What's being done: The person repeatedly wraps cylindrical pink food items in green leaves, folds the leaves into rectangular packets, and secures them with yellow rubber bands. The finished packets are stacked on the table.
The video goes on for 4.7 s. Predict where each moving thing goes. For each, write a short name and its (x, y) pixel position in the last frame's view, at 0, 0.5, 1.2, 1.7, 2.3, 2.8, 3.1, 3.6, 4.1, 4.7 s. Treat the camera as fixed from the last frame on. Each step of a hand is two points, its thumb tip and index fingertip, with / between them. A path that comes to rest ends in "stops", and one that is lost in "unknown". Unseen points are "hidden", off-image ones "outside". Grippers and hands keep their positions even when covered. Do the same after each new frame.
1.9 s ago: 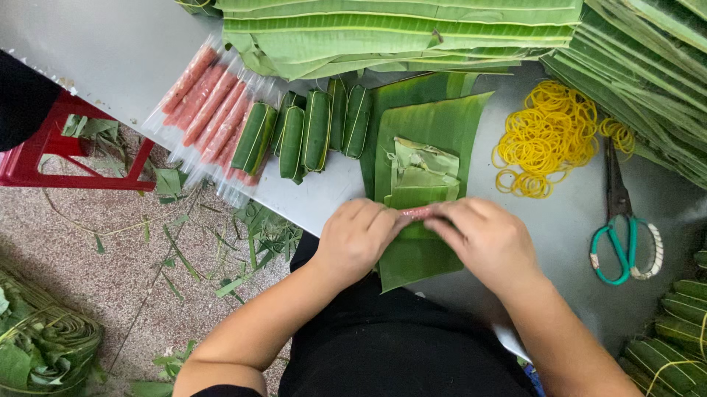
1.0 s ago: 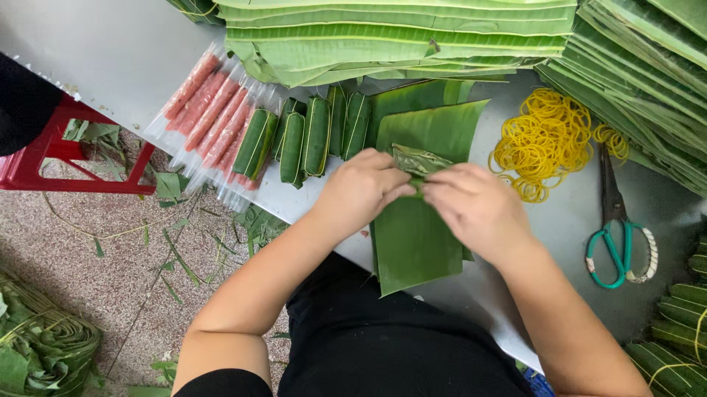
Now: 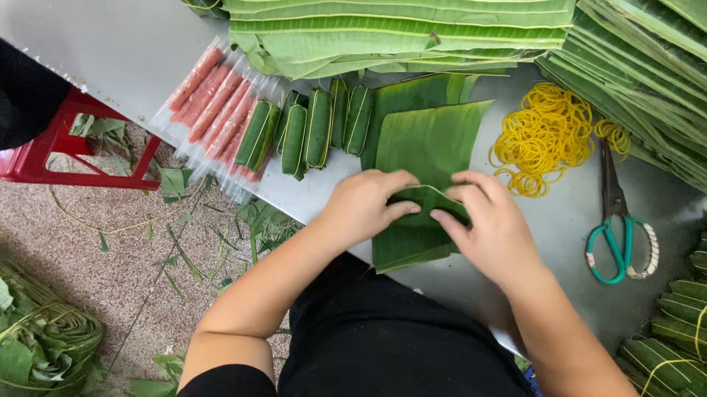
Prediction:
banana leaf packet wrapper: (429, 165) (424, 167) (415, 153) (407, 192) (397, 218) (425, 215) (413, 226) (406, 234) (431, 252) (439, 247)
left hand: (416, 208)/(414, 182) (414, 208)/(411, 193) (411, 182)/(407, 137) (422, 223)/(419, 179) (421, 227)/(411, 161) (410, 260)/(419, 168) (414, 245)/(427, 193) (410, 237)/(440, 245) (414, 295)/(431, 201) (423, 292)/(427, 210)
right hand: (439, 216)/(450, 193) (426, 211)/(427, 188) (429, 181)/(426, 149) (446, 196)/(443, 147) (405, 263)/(400, 190) (430, 255)/(427, 201) (423, 249)/(417, 203) (406, 243)/(408, 221) (441, 208)/(423, 200) (449, 218)/(426, 215)

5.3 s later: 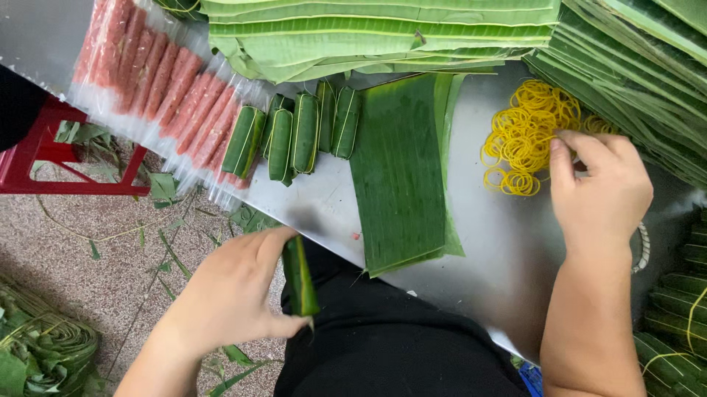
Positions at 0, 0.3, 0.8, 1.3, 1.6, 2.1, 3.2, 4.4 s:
banana leaf packet wrapper: (299, 276) (357, 287) (329, 264) (411, 254) (396, 211) (393, 211) (416, 259) (349, 117)
yellow rubber band: hidden (539, 145) (413, 219) (424, 210) (388, 224) (417, 247) (437, 269) hidden
banana leaf packet wrapper: (400, 174) (400, 174) (400, 174) (400, 174) (400, 174) (400, 174) (400, 174) (444, 168)
left hand: (303, 326)/(294, 230) (352, 332)/(365, 244) (334, 317)/(325, 208) (399, 291)/(404, 204) (393, 261)/(387, 165) (374, 232)/(413, 178) (412, 316)/(435, 208) (385, 197)/(378, 147)
right hand: (558, 149)/(561, 141) (553, 144)/(558, 137) (423, 210)/(422, 204) (438, 222)/(430, 227) (410, 270)/(426, 273) (440, 306)/(434, 293) (453, 230)/(421, 220) (500, 262)/(495, 223)

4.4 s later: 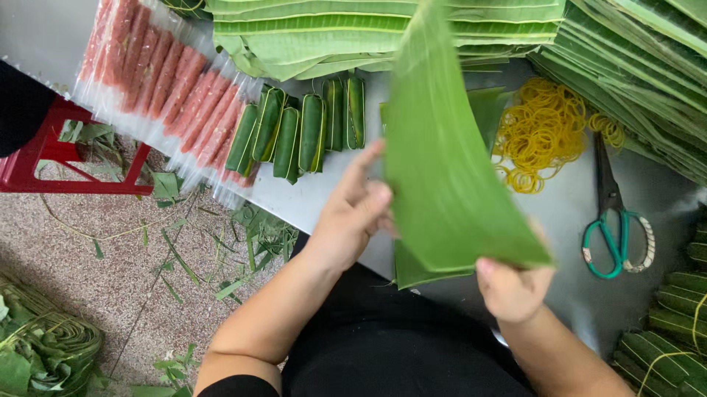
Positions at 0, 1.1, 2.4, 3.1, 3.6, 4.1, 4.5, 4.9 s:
banana leaf packet wrapper: (447, 165) (435, 175) stops
torn banana leaf lining: hidden outside (129, 165) (434, 206) (377, 130) (98, 186) (353, 227) (380, 256)
broad pale banana leaf sheet: hidden outside outside (456, 5) stops
left hand: (388, 196)/(382, 146) (280, 153)/(301, 118) (181, 228)/(168, 192) (262, 166)/(289, 174) (390, 194)/(409, 186) outside/(15, 174) (306, 272)/(337, 249) (368, 195)/(401, 200)
right hand: (504, 260)/(498, 222) (450, 9)/outside (378, 76)/outside (574, 127)/(587, 108) (412, 195)/(414, 175) (660, 145)/(636, 149) (385, 278)/(379, 209) (415, 280)/(390, 263)

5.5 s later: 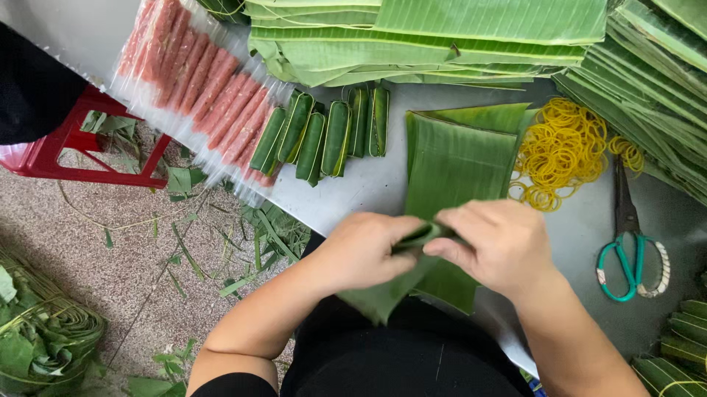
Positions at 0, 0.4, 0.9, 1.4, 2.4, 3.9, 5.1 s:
torn banana leaf lining: (400, 259) (424, 250) (451, 206) (443, 211) (452, 210) (436, 208) hidden
pink meat stick in plastic: hidden hidden hidden (416, 220) (446, 239) (420, 207) hidden
left hand: (422, 260)/(418, 242) (422, 263)/(413, 246) (243, 77)/(226, 59) (395, 219)/(405, 204) (440, 257)/(446, 231) (432, 290)/(437, 275) (444, 228)/(437, 212)
right hand: (426, 243)/(447, 226) (454, 252)/(446, 230) (438, 256)/(426, 230) (459, 248)/(447, 221) (460, 262)/(458, 236) (456, 231)/(453, 203) (461, 235)/(465, 217)

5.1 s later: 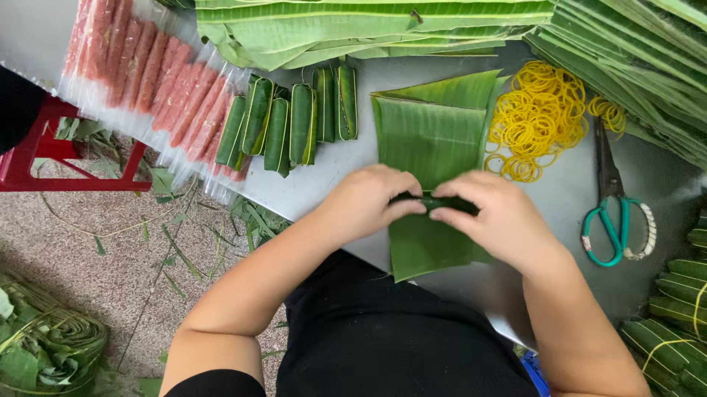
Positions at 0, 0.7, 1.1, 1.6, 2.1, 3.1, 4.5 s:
banana leaf packet wrapper: (429, 165) (434, 143) (425, 154) (410, 180) (418, 206) (419, 254) (424, 229)
left hand: (421, 210)/(413, 195) (423, 183)/(422, 147) (416, 175)/(409, 126) (425, 204)/(423, 170) (429, 224)/(420, 155) (409, 240)/(438, 213) (429, 274)/(418, 180)
right hand: (438, 217)/(441, 197) (441, 183)/(440, 155) (434, 178)/(438, 137) (430, 208)/(435, 169) (412, 255)/(409, 187) (412, 241)/(415, 225) (496, 142)/(498, 135)

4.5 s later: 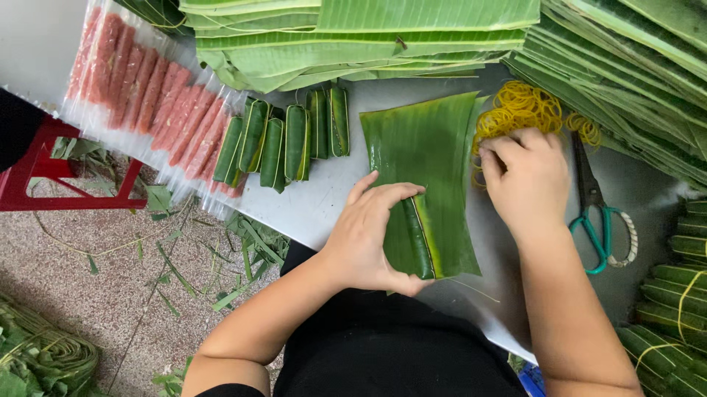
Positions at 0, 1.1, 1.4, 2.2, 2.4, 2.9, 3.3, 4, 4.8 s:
banana leaf packet wrapper: (421, 236) (397, 199) (334, 173) (396, 218) (392, 252) (291, 199) (253, 135) hidden hidden
yellow rubber band: (482, 154) (395, 216) (388, 227) (386, 226) (418, 252) (295, 182) hidden hidden hidden
bunch of green leaf packets: (282, 138) (282, 138) (282, 138) (282, 138) (282, 138) (282, 138) (295, 141) (394, 198) (398, 214)
left hand: (426, 281)/(412, 190) (398, 259)/(386, 156) (360, 221)/(366, 147) (417, 261)/(393, 166) (390, 311)/(404, 204) (308, 218)/(295, 163) (275, 141)/(247, 112) (384, 270)/(325, 139) (391, 295)/(361, 153)
right hand: (485, 152)/(486, 146) (410, 252)/(425, 253) (425, 294)/(419, 281) (409, 259)/(399, 210) (424, 228)/(400, 212) (329, 190)/(339, 180) (294, 137)/(336, 79) (389, 262)/(447, 145) (399, 273)/(434, 143)

